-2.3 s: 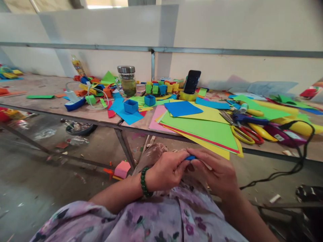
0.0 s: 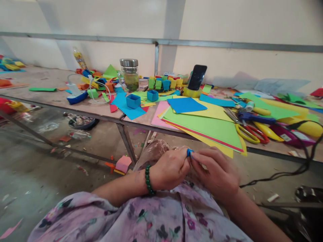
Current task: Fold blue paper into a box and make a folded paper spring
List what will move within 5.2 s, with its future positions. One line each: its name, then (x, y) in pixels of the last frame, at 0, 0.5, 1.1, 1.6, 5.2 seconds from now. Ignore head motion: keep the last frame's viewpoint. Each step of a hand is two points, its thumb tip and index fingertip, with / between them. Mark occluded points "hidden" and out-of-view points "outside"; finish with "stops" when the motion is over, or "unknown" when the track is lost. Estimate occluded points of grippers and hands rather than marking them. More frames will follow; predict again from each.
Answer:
blue folded paper spring: (189, 153) (188, 152) (192, 155) (194, 156) (192, 90)
left hand: (190, 158)/(190, 164) (190, 157)/(187, 166) (191, 159)/(191, 167) (196, 152)/(196, 162) (189, 89)/(181, 90)
right hand: (193, 159)/(189, 157) (194, 165)/(191, 158) (194, 157)/(195, 155) (198, 159)/(192, 150) unknown

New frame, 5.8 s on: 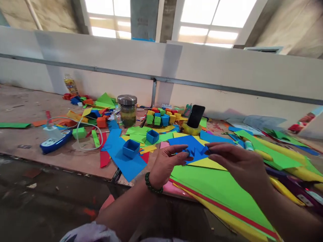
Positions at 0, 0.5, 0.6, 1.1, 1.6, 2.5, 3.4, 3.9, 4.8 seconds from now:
blue folded paper spring: (195, 152) (196, 165) (204, 175) (255, 218) (268, 234) (231, 218) (220, 223) (235, 231) hidden
left hand: (189, 152)/(188, 147) (201, 169)/(196, 151) (206, 177)/(198, 153) (268, 237)/(249, 215) (285, 238)/(262, 230) (251, 225)/(230, 234) (237, 231)/(224, 241) outside/(247, 240) (174, 162)/(177, 148)
right hand: (209, 157)/(209, 152) (205, 173)/(202, 170) (209, 180)/(208, 171) (252, 222)/(242, 210) (259, 236)/(254, 225) (238, 228)/(236, 208) (226, 231)/(215, 207) (229, 228)/(223, 210) (221, 208)/(217, 199)

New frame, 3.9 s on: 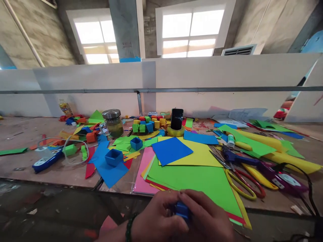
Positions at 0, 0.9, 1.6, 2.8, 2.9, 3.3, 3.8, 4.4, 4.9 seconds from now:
blue folded paper spring: (182, 211) hidden (137, 156) stops
blue square paper sheet: (171, 151) (171, 151) (172, 153) (183, 168) (183, 167) (182, 172) (181, 173) (180, 170) (182, 170)
left hand: (190, 223)/(193, 218) (154, 164)/(156, 150) (170, 172)/(165, 162) (170, 191)/(170, 178) (170, 192)/(170, 180) (167, 186)/(171, 186) (168, 190)/(173, 190) (168, 185)/(167, 190) (168, 178)/(167, 173)
right hand: (186, 213)/(178, 196) (189, 198)/(184, 190) (193, 200)/(188, 193) (209, 191)/(195, 183) (206, 190)/(194, 184) (207, 194)/(195, 188) (206, 195)/(195, 189) (201, 191)/(198, 192) (197, 183)/(200, 188)

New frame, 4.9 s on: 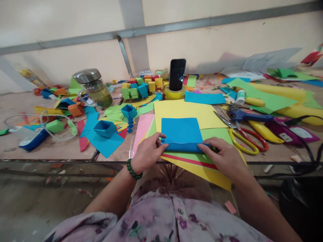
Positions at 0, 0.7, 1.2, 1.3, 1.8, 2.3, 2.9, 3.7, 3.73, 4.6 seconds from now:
left hand: (168, 144)/(166, 139) (169, 149)/(173, 151) (174, 152)/(173, 156) (174, 151)/(172, 156) (172, 151)/(171, 148) (167, 150)/(170, 146) (187, 180)/(184, 154) (185, 175)/(185, 154) (184, 175)/(185, 154) (172, 174)/(173, 156)
right hand: (199, 145)/(201, 149) (199, 154)/(195, 153) (197, 155)/(195, 159) (196, 153)/(197, 159) (193, 151)/(198, 155) (193, 151)/(197, 155) (192, 151)/(197, 155) (206, 159)/(197, 159) (209, 159)/(198, 159) (202, 161)/(193, 159)

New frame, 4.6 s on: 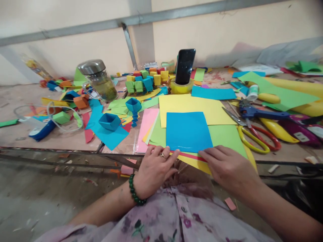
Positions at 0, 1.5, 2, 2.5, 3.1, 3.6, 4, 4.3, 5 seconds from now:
left hand: (176, 169)/(178, 151) (174, 153)/(174, 151) (174, 147)/(174, 151) (175, 142)/(173, 145) (176, 139)/(175, 134) (174, 140)/(173, 139) (173, 141)/(173, 139) (174, 140)/(171, 136) (188, 170)/(184, 145)
right hand: (208, 158)/(199, 156) (212, 155)/(203, 153) (207, 148)/(203, 150) (206, 143)/(206, 147) (207, 143)/(206, 146) (206, 142)/(208, 146) (205, 143)/(208, 147) (205, 143)/(210, 148) (206, 144)/(211, 150)

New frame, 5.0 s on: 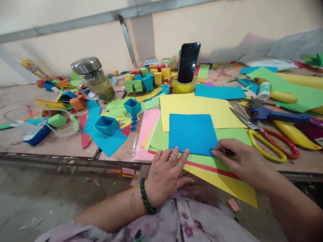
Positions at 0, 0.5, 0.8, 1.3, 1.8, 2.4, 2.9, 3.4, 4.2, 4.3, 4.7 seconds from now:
left hand: (193, 180)/(188, 151) (190, 177)/(190, 151) (188, 174)/(186, 147) (193, 185)/(195, 152) (198, 188)/(189, 152) (179, 174)/(169, 150) (183, 154)/(184, 153) (182, 152)/(182, 154) (187, 145)/(187, 142) (190, 151)/(192, 146) (178, 157)/(186, 148)
right hand: (213, 151)/(218, 157) (206, 160)/(193, 155) (217, 161)/(200, 154) (229, 161)/(212, 157) (227, 163)/(210, 155) (227, 160)/(212, 156) (223, 158)/(214, 159) (215, 155)/(211, 155) (211, 145)/(207, 144) (210, 150)/(201, 147) (226, 159)/(211, 153)

